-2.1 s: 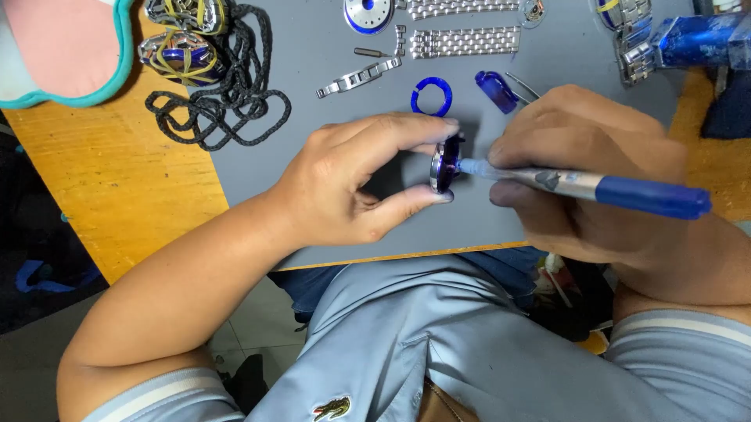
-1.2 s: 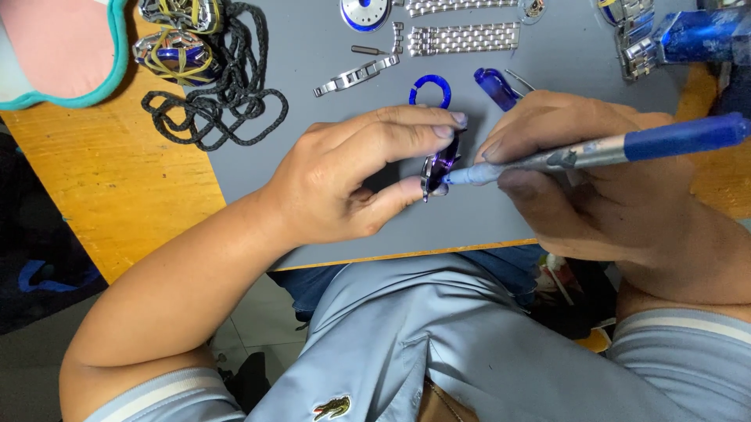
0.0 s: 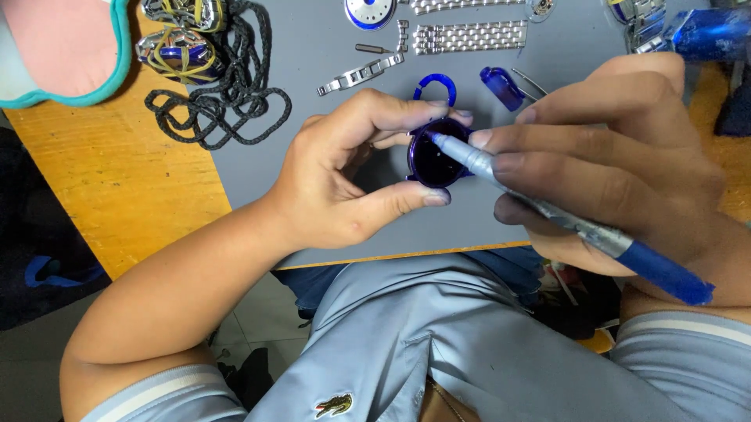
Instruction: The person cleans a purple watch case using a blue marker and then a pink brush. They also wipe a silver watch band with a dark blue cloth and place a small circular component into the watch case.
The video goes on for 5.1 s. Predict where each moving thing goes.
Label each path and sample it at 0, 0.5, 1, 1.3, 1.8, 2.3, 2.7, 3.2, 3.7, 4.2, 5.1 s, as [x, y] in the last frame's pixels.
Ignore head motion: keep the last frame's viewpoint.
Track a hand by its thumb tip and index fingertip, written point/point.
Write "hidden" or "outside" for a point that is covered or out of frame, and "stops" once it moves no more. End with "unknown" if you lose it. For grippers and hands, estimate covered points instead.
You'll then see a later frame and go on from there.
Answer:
purple watch case: [440, 152] [444, 158] [451, 166] [445, 162] [449, 164] [446, 159] [442, 156] [446, 159] [452, 165] [450, 162] [445, 154]
blue and silver marker: [571, 219] [596, 193] [615, 195] [595, 223] [615, 194] [597, 227] [603, 195] [613, 171] [621, 154] [632, 183] [619, 238]
left hand: [439, 200]/[432, 114] [441, 203]/[442, 114] [446, 208]/[453, 130] [444, 199]/[447, 121] [446, 201]/[449, 125] [442, 196]/[442, 121] [443, 197]/[442, 118] [443, 197]/[448, 124] [445, 203]/[453, 127] [445, 200]/[448, 121] [441, 199]/[445, 113]
right hand: [495, 203]/[502, 160] [525, 195]/[503, 152] [533, 209]/[508, 181] [504, 208]/[503, 157] [517, 201]/[509, 184] [496, 209]/[508, 177] [515, 180]/[514, 151] [527, 190]/[509, 147] [528, 181]/[505, 153] [521, 183]/[515, 168] [528, 233]/[520, 183]

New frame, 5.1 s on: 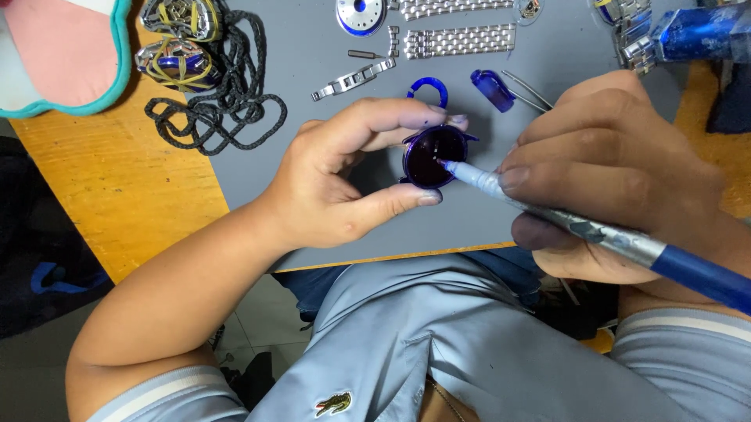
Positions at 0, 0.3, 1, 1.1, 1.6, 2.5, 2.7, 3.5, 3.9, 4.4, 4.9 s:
purple watch case: [435, 157] [435, 156] [434, 152] [434, 152] [435, 152] [434, 153] [434, 154] [405, 154] [365, 173] [376, 199] [385, 194]
blue and silver marker: [601, 236] [595, 235] [595, 200] [595, 199] [596, 199] [594, 186] [597, 175] [545, 82] [512, 92] [491, 114] [491, 115]
left hand: [433, 201]/[434, 118] [435, 200]/[434, 117] [433, 193]/[427, 118] [434, 195]/[426, 116] [434, 197]/[427, 116] [439, 193]/[426, 124] [439, 194]/[426, 122] [411, 193]/[389, 114] [389, 215]/[350, 121] [405, 237]/[358, 152] [411, 233]/[371, 143]
right hand: [515, 232]/[506, 184] [503, 224]/[499, 179] [502, 197]/[505, 152] [502, 194]/[505, 155] [489, 208]/[509, 159] [479, 194]/[498, 152] [483, 190]/[503, 152] [528, 88]/[586, 8] [525, 94]/[527, 64] [496, 117]/[492, 94] [500, 114]/[493, 89]

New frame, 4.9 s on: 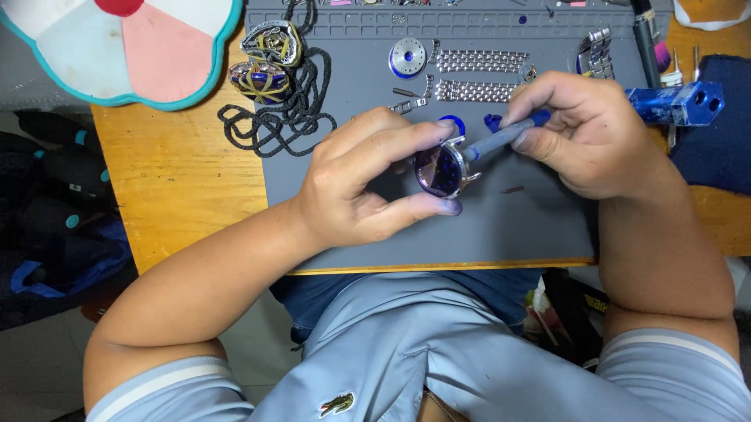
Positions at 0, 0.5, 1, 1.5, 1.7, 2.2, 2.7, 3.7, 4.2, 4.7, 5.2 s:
purple watch case: [442, 170] [438, 161] [435, 149] [436, 146] [436, 146] [433, 141] [436, 144] [440, 150] [448, 184] [444, 150] [442, 136]
blue and silver marker: [506, 137] [507, 137] [503, 139] [511, 134] [503, 140] [510, 139] [507, 144] [506, 150] [489, 152] [521, 147] [568, 148]
left hand: [455, 206]/[442, 129] [449, 194]/[434, 120] [445, 183]/[434, 107] [444, 180]/[432, 105] [445, 182]/[433, 105] [442, 177]/[431, 101] [444, 180]/[438, 103] [451, 187]/[444, 108] [459, 213]/[448, 143] [447, 187]/[444, 112] [439, 173]/[447, 102]
right hand: [514, 136]/[508, 118] [516, 132]/[507, 125] [525, 124]/[508, 138] [522, 131]/[514, 123] [522, 127]/[512, 139] [513, 145]/[507, 132] [513, 134]/[501, 147] [503, 150]/[486, 152] [472, 158]/[477, 140] [496, 159]/[530, 111] [560, 145]/[582, 124]

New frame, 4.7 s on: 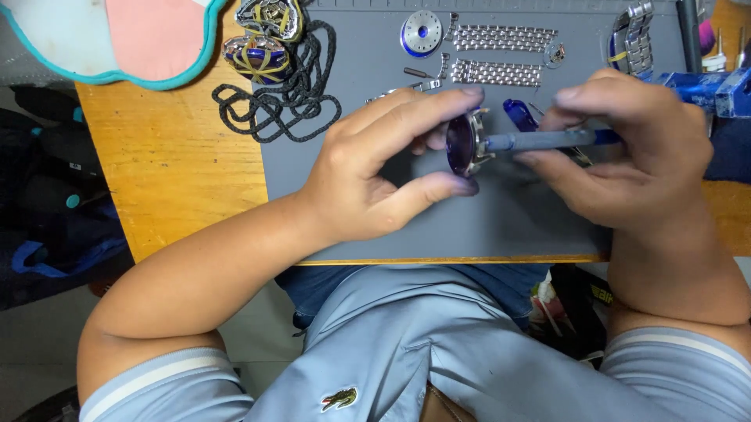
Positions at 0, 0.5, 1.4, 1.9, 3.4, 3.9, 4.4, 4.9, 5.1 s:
purple watch case: [467, 143] [457, 128] [460, 132] [456, 139] [446, 140] [439, 103] [454, 121] [470, 121] [474, 123]
blue and silver marker: [552, 140] [606, 141] [622, 133] [573, 111] [562, 91] [628, 53] [697, 21] [523, 67] [520, 74]
left hand: [467, 184]/[469, 98] [459, 167]/[470, 86] [467, 170]/[476, 94] [463, 178]/[458, 89] [474, 174]/[438, 101] [415, 85]/[467, 108] [428, 115]/[452, 104] [451, 131]/[477, 99] [453, 135]/[478, 99]
right hand: [522, 152]/[566, 98] [596, 137]/[624, 114] [648, 138]/[689, 109] [579, 122]/[592, 92] [584, 88]/[597, 68] [667, 41]/[677, 37] [744, 34]/[735, 13] [505, 139]/[526, 74] [506, 138]/[524, 80]

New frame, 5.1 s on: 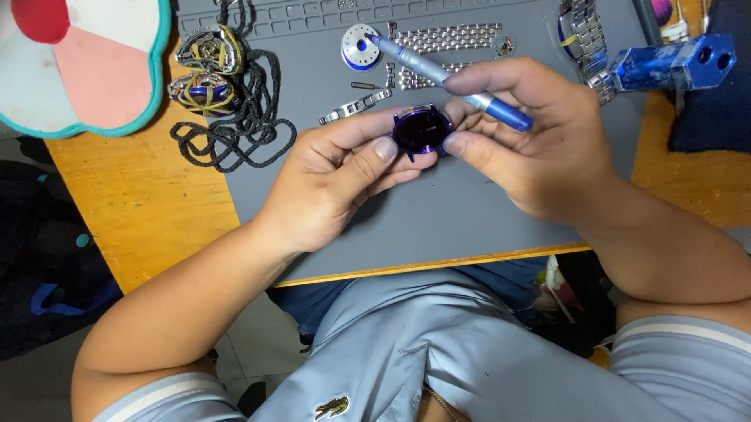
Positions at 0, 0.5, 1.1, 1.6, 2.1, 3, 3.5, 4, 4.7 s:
purple watch case: [421, 131] [421, 139] [421, 173] stops
blue and silver marker: [448, 81] [451, 94] [601, 54] [501, 82] [380, 82] [421, 92] [448, 101] [440, 113] [348, 82]
blue marker cap: [474, 113] [474, 113] [474, 113] [474, 113] [474, 115] [504, 73] [529, 39] [502, 87] [357, 26]
left hand: [387, 151]/[414, 110] [390, 154]/[414, 121] [403, 171]/[416, 161] [401, 159]/[410, 145] [379, 125]/[382, 104] [383, 136]/[392, 120] [396, 149]/[411, 131] [381, 146]/[394, 121] [328, 151]/[328, 108]
right hand: [448, 146]/[453, 87] [447, 147]/[454, 98] [545, 58]/[545, 48] [535, 101]/[498, 41] [479, 120]/[463, 103] [629, 40]/[599, 49] [550, 30]/[573, 0] [530, 61]/[554, 61] [520, 50]/[519, 15]

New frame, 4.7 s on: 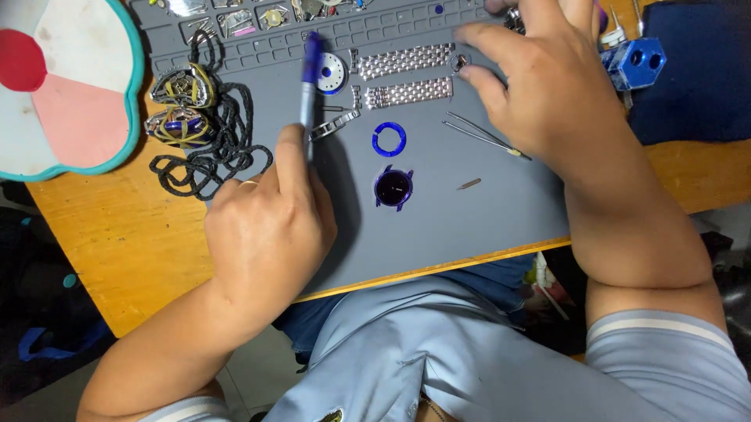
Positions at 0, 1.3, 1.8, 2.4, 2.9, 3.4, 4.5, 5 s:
blue and silver marker: [307, 108] [279, 113] stops
blue marker cap: [311, 57] [266, 72] stops
small round watch movement: [462, 63] [388, 186] [399, 31] [386, 23] [376, 16] [374, 20] [371, 24] [353, 57]
pink brush with black handle: [601, 16] [601, 16] outside hidden [517, 16] [529, 13] outside [495, 128]
left hand: [295, 173]/[292, 133] [387, 224]/[402, 197] [394, 98]/[417, 46] [365, 37]/outside [369, 36]/outside [373, 48]/outside [361, 48]/outside [358, 85]/[342, 38]
right hand: [467, 67]/[461, 37] [435, 202]/[422, 174] outside [505, 39]/outside [521, 45]/[534, 22] [521, 38]/[537, 6] [544, 20]/outside [512, 129]/[539, 118]

